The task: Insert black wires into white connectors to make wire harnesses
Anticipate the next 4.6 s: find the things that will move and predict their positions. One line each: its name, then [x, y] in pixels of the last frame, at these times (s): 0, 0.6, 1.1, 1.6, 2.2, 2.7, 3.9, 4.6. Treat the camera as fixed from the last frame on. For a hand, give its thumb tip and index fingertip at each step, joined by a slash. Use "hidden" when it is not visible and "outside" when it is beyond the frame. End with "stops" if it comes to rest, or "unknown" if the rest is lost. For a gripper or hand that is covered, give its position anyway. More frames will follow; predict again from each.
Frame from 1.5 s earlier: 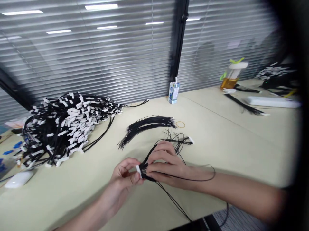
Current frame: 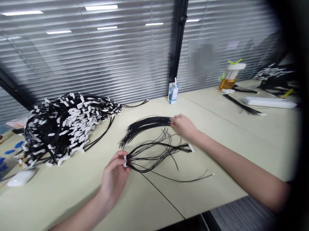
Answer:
black wire harness with white connectors: [152, 154] [154, 155] [156, 156] [157, 155] [157, 161] [155, 170] [150, 164] [149, 163]
single black wire: hidden [155, 117] [156, 116] [187, 88] [181, 126] [181, 161] [185, 162] [184, 161]
left hand: [126, 160]/[126, 155] [128, 160]/[127, 154] [132, 162]/[131, 154] [132, 162]/[132, 155] [141, 167]/[140, 159] [144, 176]/[140, 167] [140, 170]/[137, 163] [139, 169]/[136, 161]
right hand: [169, 124]/[171, 123] [175, 124]/[178, 122] [176, 114]/[178, 114] [180, 107]/[177, 109] [160, 142]/[160, 140] [156, 168]/[156, 166] [156, 162]/[159, 161] [154, 160]/[157, 159]

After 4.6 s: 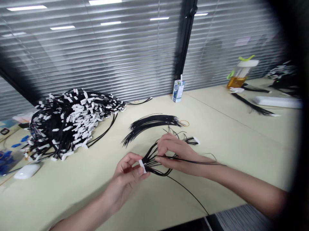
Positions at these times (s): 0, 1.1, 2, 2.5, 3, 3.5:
black wire harness with white connectors: [154, 162] [151, 162] [151, 158] stops
single black wire: [193, 162] [200, 169] [200, 175] [212, 171] [201, 172] [207, 170]
right hand: [159, 160]/[163, 159] [152, 165]/[153, 164] [151, 164]/[151, 165] [150, 161]/[150, 161] [153, 154]/[154, 156] [150, 158]/[152, 160]

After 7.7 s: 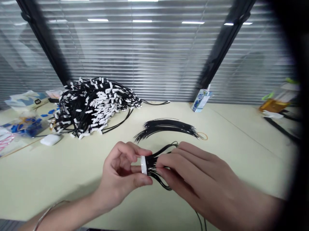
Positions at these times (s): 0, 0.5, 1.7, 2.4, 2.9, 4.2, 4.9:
black wire harness with white connectors: [155, 164] [155, 163] [157, 161] [167, 165] [166, 159] [147, 151] [149, 154]
single black wire: hidden hidden hidden hidden [157, 120] hidden [151, 152]
left hand: [149, 180]/[134, 162] [149, 180]/[136, 167] [153, 182]/[139, 173] [159, 182]/[149, 174] [154, 168]/[152, 156] [144, 159]/[142, 151] [144, 159]/[141, 152]
right hand: [165, 171]/[161, 174] [168, 169]/[161, 173] [178, 174]/[163, 178] [156, 135]/[159, 146] [146, 132]/[146, 130] [172, 161]/[149, 162] [166, 158]/[151, 160]

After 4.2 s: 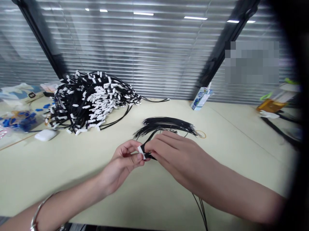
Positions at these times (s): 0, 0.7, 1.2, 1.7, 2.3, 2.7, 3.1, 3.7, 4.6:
black wire harness with white connectors: [147, 149] [149, 151] [149, 152] [147, 149] [148, 149] [148, 150] [151, 142] [168, 160] [167, 160]
left hand: [143, 157]/[141, 148] [143, 157]/[141, 149] [145, 158]/[142, 151] [145, 156]/[142, 150] [145, 157]/[142, 151] [146, 158]/[142, 152] [144, 158]/[141, 153] [151, 170]/[152, 163] [150, 168]/[150, 161]
right hand: [172, 159]/[149, 160] [166, 156]/[151, 158] [169, 159]/[153, 162] [172, 158]/[155, 160] [171, 158]/[158, 161] [172, 159]/[160, 163] [170, 166]/[157, 163] [159, 119]/[158, 121] [153, 129]/[153, 127]

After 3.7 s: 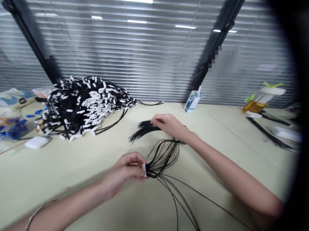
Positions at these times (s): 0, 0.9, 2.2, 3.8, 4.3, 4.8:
black wire harness with white connectors: [162, 162] [161, 162] [147, 158] stops
single black wire: hidden [153, 132] [149, 155] [183, 124] [183, 124] [184, 126]
left hand: [145, 172]/[146, 166] [144, 170]/[145, 164] [137, 163]/[137, 155] stops
right hand: [153, 122]/[152, 124] [148, 132]/[148, 131] [152, 155]/[153, 163] [161, 157]/[159, 164] [160, 157]/[160, 165] unknown

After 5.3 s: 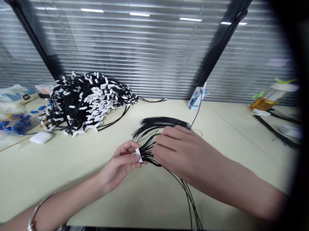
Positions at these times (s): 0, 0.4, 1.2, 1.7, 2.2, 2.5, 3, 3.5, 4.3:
black wire harness with white connectors: [149, 153] [149, 153] [147, 155] [146, 154] [146, 155] [145, 155] [143, 153] [148, 156] [159, 140]
single black wire: [192, 124] [193, 126] [185, 127] [181, 119] [179, 116] [182, 125] [191, 130] hidden hidden
left hand: [141, 157]/[139, 150] [141, 158]/[139, 149] [142, 160]/[140, 151] [141, 158]/[139, 150] [141, 159]/[139, 151] [141, 159]/[139, 152] [141, 158]/[139, 152] [141, 160]/[137, 153] [127, 131]/[129, 128]
right hand: [171, 156]/[164, 162] [170, 155]/[162, 161] [169, 158]/[159, 163] [168, 156]/[161, 163] [157, 156]/[153, 159] [152, 159]/[151, 160] [160, 158]/[151, 163] [142, 177]/[137, 141] [187, 150]/[196, 153]

